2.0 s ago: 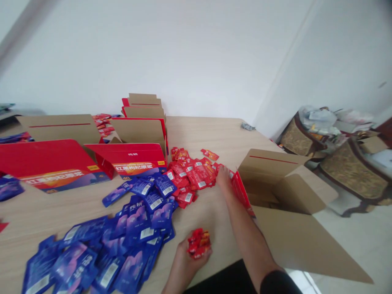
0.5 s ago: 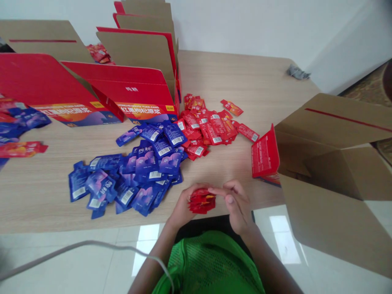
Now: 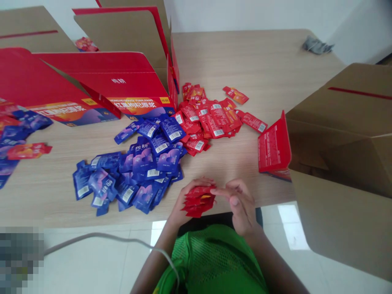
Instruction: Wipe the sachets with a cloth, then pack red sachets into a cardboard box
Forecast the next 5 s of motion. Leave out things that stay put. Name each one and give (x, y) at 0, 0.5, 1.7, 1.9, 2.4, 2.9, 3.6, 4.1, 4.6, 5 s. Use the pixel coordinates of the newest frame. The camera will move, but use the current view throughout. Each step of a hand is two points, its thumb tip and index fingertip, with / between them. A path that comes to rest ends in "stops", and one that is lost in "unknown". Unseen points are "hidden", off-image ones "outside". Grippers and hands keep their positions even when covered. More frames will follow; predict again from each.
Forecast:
stack of red sachets: (199, 201) (198, 196) (197, 191) (196, 190) (194, 187) (195, 187) (197, 190) (196, 188) (191, 185) (193, 186)
red sachet: (253, 122) (253, 122) (253, 122) (253, 122) (253, 122) (253, 122) (263, 120) (260, 103) (230, 173) (209, 194)
left hand: (216, 205)/(210, 187) (217, 206)/(211, 186) (216, 201)/(210, 184) (216, 200)/(211, 183) (213, 198)/(210, 186) (214, 196)/(209, 189) (215, 200)/(212, 194) (213, 198)/(210, 192) (206, 194)/(201, 187) (215, 197)/(211, 183)
right hand: (233, 198)/(213, 191) (233, 198)/(213, 192) (226, 195)/(209, 191) (231, 198)/(212, 192) (227, 197)/(209, 194) (236, 132)/(237, 121) (243, 118)/(249, 115) (260, 103)/(256, 97) (249, 153)/(232, 149) (205, 171)/(201, 177)

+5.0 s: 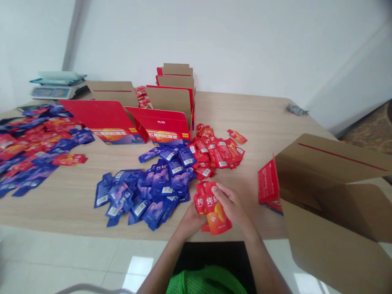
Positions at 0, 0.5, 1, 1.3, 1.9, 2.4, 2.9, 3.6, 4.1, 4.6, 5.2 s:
stack of red sachets: (201, 204) (202, 200) (210, 205) (211, 205) (210, 205) (220, 211) (223, 211) (220, 213) (220, 215) (221, 214) (220, 218)
left hand: (219, 216)/(216, 204) (217, 209)/(215, 197) (202, 189)/(217, 194) (220, 207)/(218, 195) (220, 221)/(217, 206) (227, 222)/(225, 199) (229, 222)/(225, 206) (224, 223)/(226, 202) (222, 223)/(224, 202) (226, 221)/(225, 206) (225, 225)/(224, 208)
right hand: (214, 188)/(210, 195) (212, 184)/(208, 189) (211, 183)/(204, 180) (211, 185)/(204, 186) (217, 201)/(226, 176) (210, 230)/(216, 197) (213, 227)/(218, 204) (211, 227)/(217, 204) (210, 227)/(217, 206) (224, 244)/(221, 196) (214, 237)/(216, 206)

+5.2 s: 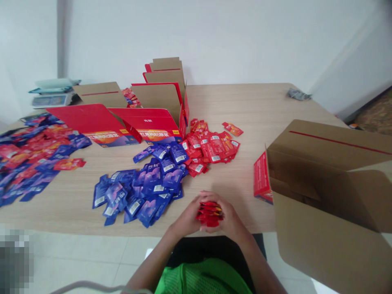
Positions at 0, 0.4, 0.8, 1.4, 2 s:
left hand: (215, 221)/(215, 203) (217, 225)/(216, 209) (216, 223)/(217, 206) (218, 220)/(220, 206) (221, 226)/(221, 211)

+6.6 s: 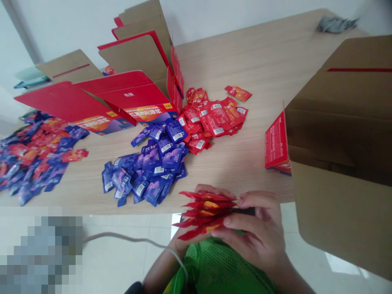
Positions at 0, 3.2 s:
stack of red sachets: (205, 214) (181, 193)
red and orange sachet: (238, 93) (201, 127)
left hand: (224, 229)/(216, 196) (190, 205)/(198, 190)
right hand: (219, 226)/(227, 224) (185, 130)/(204, 116)

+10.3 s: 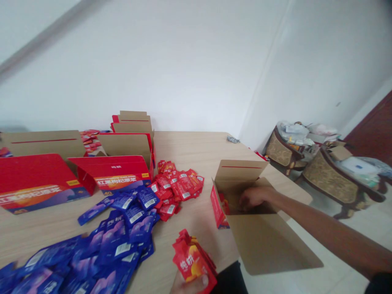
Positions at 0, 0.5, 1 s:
stack of red sachets: hidden (200, 259) (209, 256)
right hand: (247, 210)/(244, 208) (299, 204)/(288, 198) outside

